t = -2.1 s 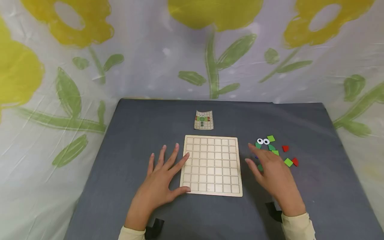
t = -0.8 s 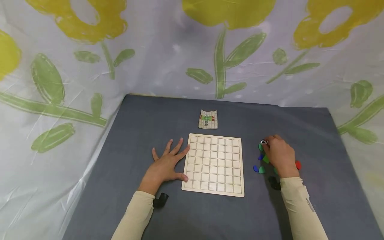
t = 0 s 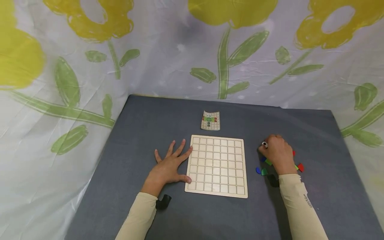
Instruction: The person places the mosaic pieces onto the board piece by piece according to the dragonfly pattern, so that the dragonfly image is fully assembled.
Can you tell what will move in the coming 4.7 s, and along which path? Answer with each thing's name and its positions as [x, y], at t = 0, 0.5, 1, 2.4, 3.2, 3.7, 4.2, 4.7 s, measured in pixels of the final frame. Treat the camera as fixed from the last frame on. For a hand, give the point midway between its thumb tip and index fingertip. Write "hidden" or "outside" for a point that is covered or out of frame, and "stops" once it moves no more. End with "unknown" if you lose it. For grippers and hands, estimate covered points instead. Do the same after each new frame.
white eye tile: [265, 145] [252, 143] [224, 144] [210, 147] [209, 151] stops
right hand: [259, 148] [247, 144] [219, 145] [204, 148] [243, 141] [268, 142] [266, 147] [267, 147]

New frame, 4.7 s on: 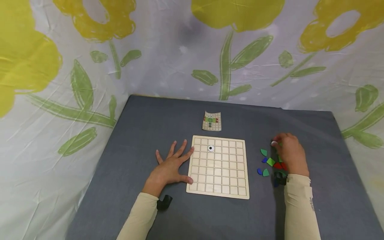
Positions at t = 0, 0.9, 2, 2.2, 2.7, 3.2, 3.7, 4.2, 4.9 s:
white eye tile: [274, 143] [230, 144] [218, 149] stops
dark green quarter-circle tile: [264, 152] [264, 152] [264, 152] [264, 152] [264, 152] [264, 152] [263, 152] [259, 149] [221, 151]
right hand: [267, 143] [227, 144] [214, 148] [215, 147] [249, 143] [269, 147] [257, 150] [252, 149] [217, 150]

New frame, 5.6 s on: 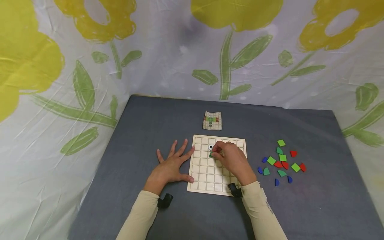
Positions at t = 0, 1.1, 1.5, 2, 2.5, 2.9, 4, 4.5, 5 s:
dark green quarter-circle tile: [280, 151] [280, 151] [280, 151] [279, 151] [279, 151] [278, 150] [223, 152] [218, 156] [217, 155]
right hand: [207, 154] [206, 156] [211, 151] [253, 143] [271, 148] [270, 150] [219, 153] [213, 154] [213, 155]

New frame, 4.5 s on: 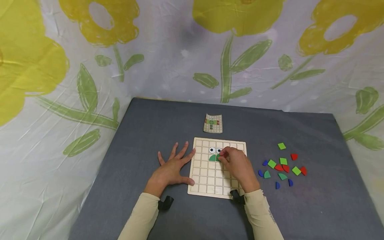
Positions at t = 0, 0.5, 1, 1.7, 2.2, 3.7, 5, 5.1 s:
dark green quarter-circle tile: [267, 175] [267, 175] [267, 175] [267, 174] [267, 174] [220, 165] [212, 164] [212, 164]
right hand: [214, 157] [214, 158] [215, 158] [249, 159] [259, 174] [216, 167] [206, 165] [206, 164]

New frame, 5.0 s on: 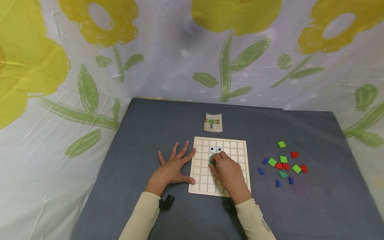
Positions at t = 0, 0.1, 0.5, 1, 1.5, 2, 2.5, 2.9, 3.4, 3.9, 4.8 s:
dark green quarter-circle tile: [283, 175] [283, 175] [283, 175] [283, 175] [283, 175] [281, 174] [281, 173] [279, 172] [251, 162] [223, 162] [218, 164]
right hand: [206, 164] [206, 163] [207, 163] [233, 159] [269, 165] [275, 174] [275, 173] [272, 171] [245, 161] [220, 161] [216, 162]

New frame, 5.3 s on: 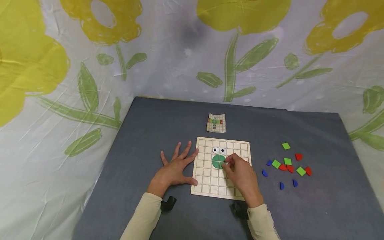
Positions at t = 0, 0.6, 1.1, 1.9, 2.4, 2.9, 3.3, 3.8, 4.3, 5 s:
light green square tile: [276, 164] [276, 164] [276, 164] [276, 164] [275, 163] [275, 164] [274, 164] [258, 159] [218, 156] [208, 156]
right hand: [219, 163] [219, 162] [219, 161] [259, 156] [271, 159] [269, 163] [268, 163] [252, 158] [214, 155] [203, 156]

